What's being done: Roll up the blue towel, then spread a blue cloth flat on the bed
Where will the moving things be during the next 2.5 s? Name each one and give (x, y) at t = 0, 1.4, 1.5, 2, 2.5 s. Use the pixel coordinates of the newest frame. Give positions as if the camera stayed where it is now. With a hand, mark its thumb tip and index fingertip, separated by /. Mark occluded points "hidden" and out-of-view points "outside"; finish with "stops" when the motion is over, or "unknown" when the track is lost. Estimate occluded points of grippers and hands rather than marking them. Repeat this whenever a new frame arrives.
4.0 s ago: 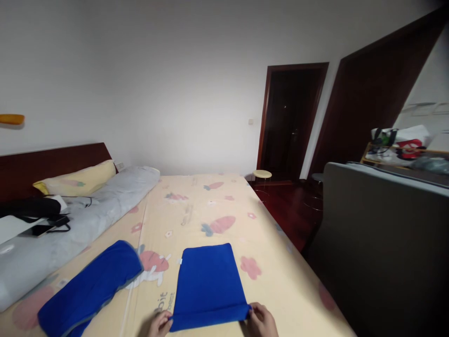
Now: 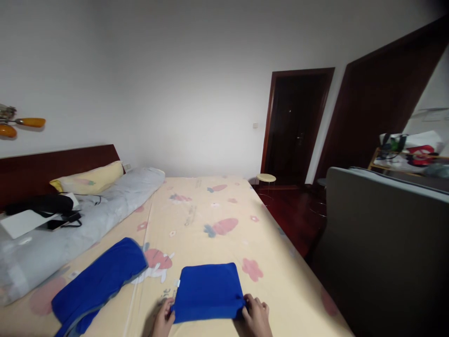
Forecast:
right hand: (244, 305)/(242, 302) (245, 305)/(240, 299) (244, 301)/(241, 292) (224, 316)/(216, 299) (238, 304)/(231, 294)

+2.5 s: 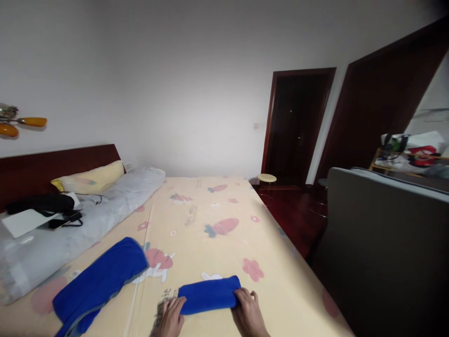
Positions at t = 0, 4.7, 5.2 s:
blue towel: (209, 295) (311, 289) (311, 289)
blue cloth: (102, 281) (103, 276) (109, 264)
left hand: (175, 319)/(186, 300) (97, 306)/(97, 309) (92, 277)/(83, 287)

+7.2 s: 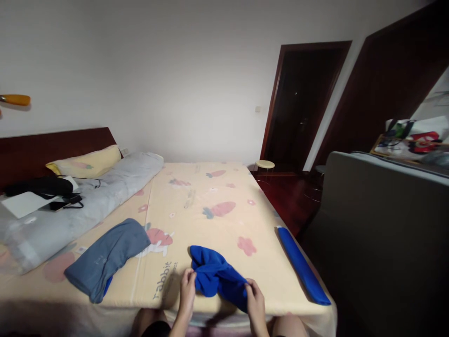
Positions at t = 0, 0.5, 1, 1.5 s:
left hand: (196, 268)/(195, 275) (158, 245)/(156, 248) (153, 235)/(151, 235) (137, 241)/(139, 243)
right hand: (245, 281)/(243, 283) (289, 255)/(287, 254) (285, 251)/(280, 243) (302, 244)/(297, 242)

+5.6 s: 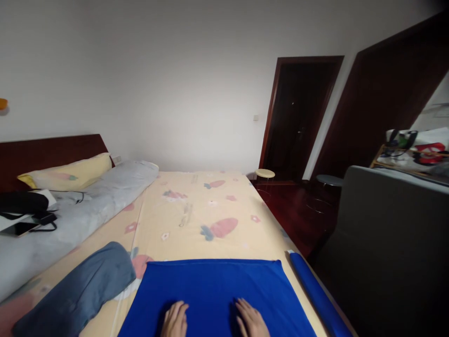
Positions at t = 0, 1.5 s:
blue cloth: (214, 298) (215, 282)
left hand: (188, 311)/(196, 300) (181, 267)/(180, 256)
right hand: (231, 313)/(227, 299) (242, 267)/(245, 256)

